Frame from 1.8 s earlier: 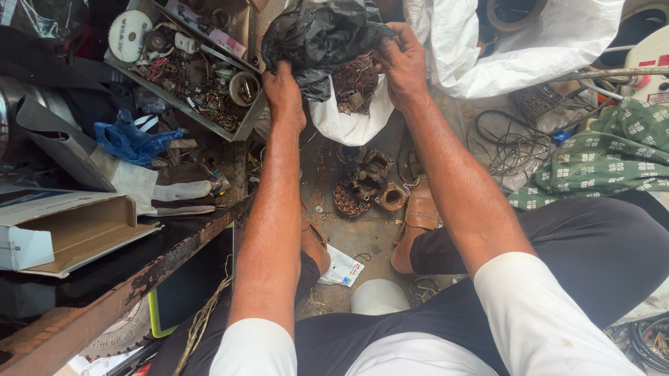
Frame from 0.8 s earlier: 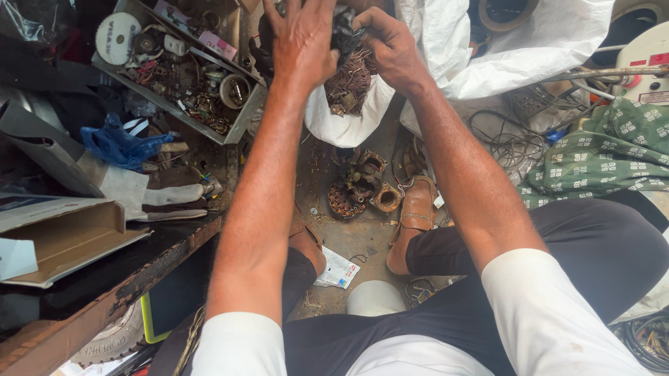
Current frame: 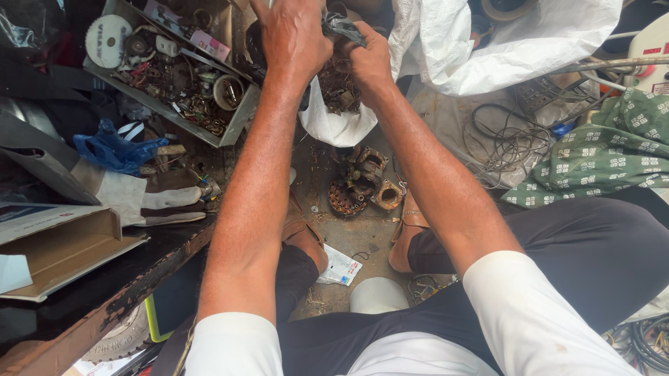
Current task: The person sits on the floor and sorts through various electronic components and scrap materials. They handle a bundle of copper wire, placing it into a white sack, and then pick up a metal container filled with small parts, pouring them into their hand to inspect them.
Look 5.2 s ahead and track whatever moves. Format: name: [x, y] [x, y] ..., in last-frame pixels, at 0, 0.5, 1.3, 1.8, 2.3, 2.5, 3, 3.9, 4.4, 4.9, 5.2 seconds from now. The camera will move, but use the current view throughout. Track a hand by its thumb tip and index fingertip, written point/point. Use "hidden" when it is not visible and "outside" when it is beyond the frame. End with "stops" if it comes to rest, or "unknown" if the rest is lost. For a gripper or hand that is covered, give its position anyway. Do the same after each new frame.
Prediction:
black plastic bag: [337, 29] [326, 37] [336, 112] [406, 150] [444, 124] [401, 173] [339, 216] [248, 317] [101, 318] stops
right hand: [341, 42]/[338, 35] [348, 43]/[344, 41] [368, 62]/[362, 52] [460, 94]/[449, 77] [562, 26]/[551, 3] [436, 105]/[430, 85] [363, 187]/[364, 150] [348, 270]/[321, 250] [376, 216]/[355, 198] [353, 208]/[330, 198] [263, 143]/[273, 115]

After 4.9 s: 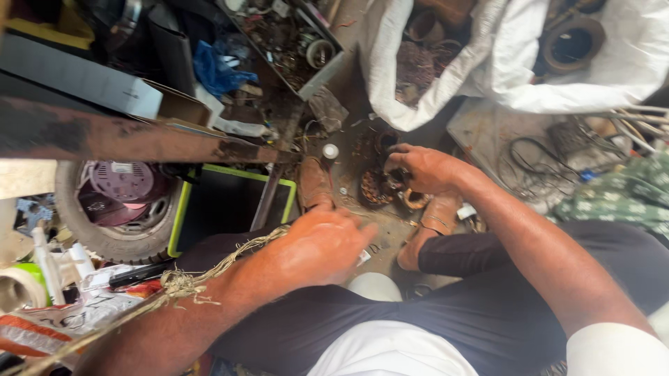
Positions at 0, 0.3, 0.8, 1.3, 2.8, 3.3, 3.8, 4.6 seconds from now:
rectangular grey metal box of scrap: [284, 44] [284, 44] [282, 35] [289, 44] [382, 201] [368, 213] [355, 217] [352, 221]
small greenish metal cup: [320, 53] [320, 53] [320, 53] [335, 73] [420, 239] [430, 236] [426, 224] [424, 251]
handful of small brass parts: hidden hidden hidden hidden [423, 231] [436, 229] [430, 220] [435, 238]
left hand: [354, 260]/[368, 231] [368, 247]/[374, 230] [358, 268]/[369, 249] [362, 268]/[371, 251] [364, 183]/[359, 165] [364, 205]/[373, 194] [368, 238]/[354, 218] [371, 242]/[347, 214]
right hand: [404, 180]/[386, 165] [346, 98]/[359, 81] [336, 62]/[346, 60] [349, 80]/[355, 80] [427, 246]/[434, 217] [465, 226]/[472, 203] [436, 248]/[457, 221] [422, 259]/[442, 215]

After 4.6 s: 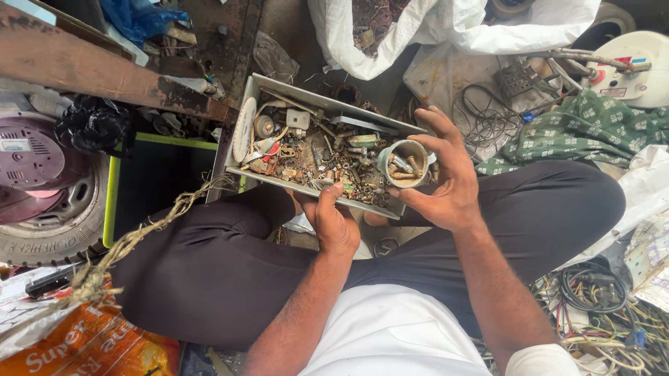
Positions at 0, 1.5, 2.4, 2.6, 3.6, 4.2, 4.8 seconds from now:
rectangular grey metal box of scrap: [326, 146] [333, 154] [315, 137] [307, 95] [233, 29] [219, 18] [219, 18]
small greenish metal cup: [405, 164] [457, 143] [486, 123] [484, 121] [477, 117] [398, 135] [379, 136]
handful of small brass parts: [405, 166] [457, 147] [487, 125] [485, 123] [479, 119] [390, 136] [380, 133]
left hand: [337, 190]/[308, 167] [331, 188]/[314, 171] [305, 164]/[291, 151] [296, 125]/[283, 119] [207, 15]/[179, 11] [366, 102]/[394, 91] [354, 103]/[382, 94]
right hand: [393, 190]/[409, 140] [498, 111]/[446, 125] [534, 98]/[479, 109] [530, 97]/[476, 107] [519, 87]/[469, 99] [415, 161]/[399, 119] [411, 158]/[386, 128]

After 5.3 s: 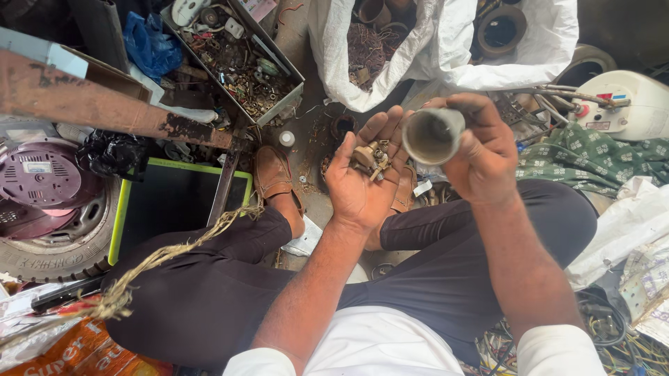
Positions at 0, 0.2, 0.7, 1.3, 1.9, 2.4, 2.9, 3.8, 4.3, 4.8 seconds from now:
small greenish metal cup: [433, 136] [455, 129] [455, 144] [443, 122] [438, 120] [436, 118] [431, 137] [428, 133] [437, 124] [435, 125]
left hand: [347, 131]/[382, 117] [343, 129]/[380, 109] [358, 145]/[389, 102] stops
right hand: [466, 137]/[450, 102] [479, 115]/[443, 107] [478, 117]/[438, 114] [477, 123]/[434, 117] [462, 123]/[421, 127] [465, 122]/[423, 127] [405, 156]/[432, 138] [406, 155]/[449, 110] [414, 147]/[451, 101] [413, 151]/[445, 101]

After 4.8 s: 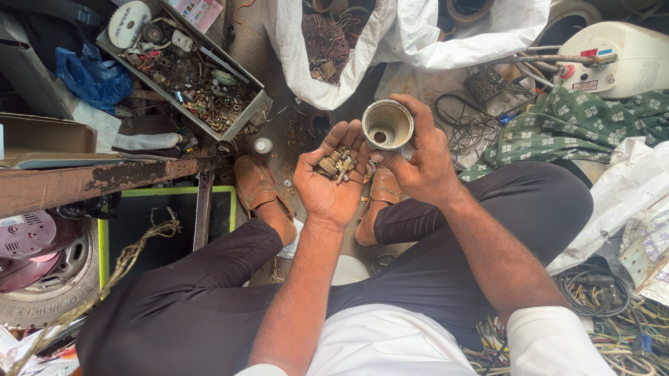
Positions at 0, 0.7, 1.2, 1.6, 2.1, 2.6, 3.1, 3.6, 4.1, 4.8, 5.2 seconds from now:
small greenish metal cup: [387, 125] [391, 128] [402, 119] [404, 120] [403, 120] [354, 156] [299, 202] [299, 185] [309, 175] [289, 135] [286, 138]
handful of small brass parts: [337, 165] [336, 167] [325, 167] [325, 170] [316, 175] [163, 271] [94, 260] [281, 256] [303, 256] [253, 254] hidden
left hand: [317, 150]/[343, 127] [316, 150]/[340, 129] [306, 151]/[318, 153] [306, 152]/[316, 158] [301, 154]/[310, 165] [133, 237]/[168, 262] [56, 225]/[103, 256] [271, 227]/[284, 221] [290, 220]/[303, 246] [219, 198]/[239, 232] [221, 217]/[244, 214]
right hand: [369, 156]/[393, 99] [377, 153]/[394, 99] [437, 107]/[386, 119] [440, 106]/[385, 123] [433, 101]/[381, 126] [356, 157]/[349, 138] [290, 212]/[299, 189] [298, 186]/[295, 170] [307, 165]/[300, 148] [279, 104]/[278, 105] [288, 92]/[257, 97]

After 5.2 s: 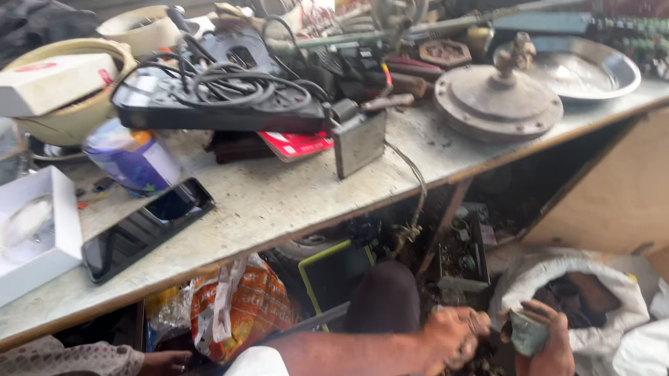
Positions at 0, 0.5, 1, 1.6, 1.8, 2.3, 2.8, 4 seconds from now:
small greenish metal cup: [528, 332] [503, 317] [524, 334] [504, 335] [511, 353] outside outside outside
left hand: [487, 321]/[486, 332] [489, 332]/[498, 329] [505, 346]/[521, 338] [476, 343]/[485, 337] [470, 354]/[490, 370] outside outside [497, 374]/outside
right hand: [557, 320]/[528, 308] [526, 322]/[506, 295] [555, 348]/[527, 313] [520, 352]/[513, 307] outside/[497, 320] outside outside/[523, 370] outside/[496, 364]

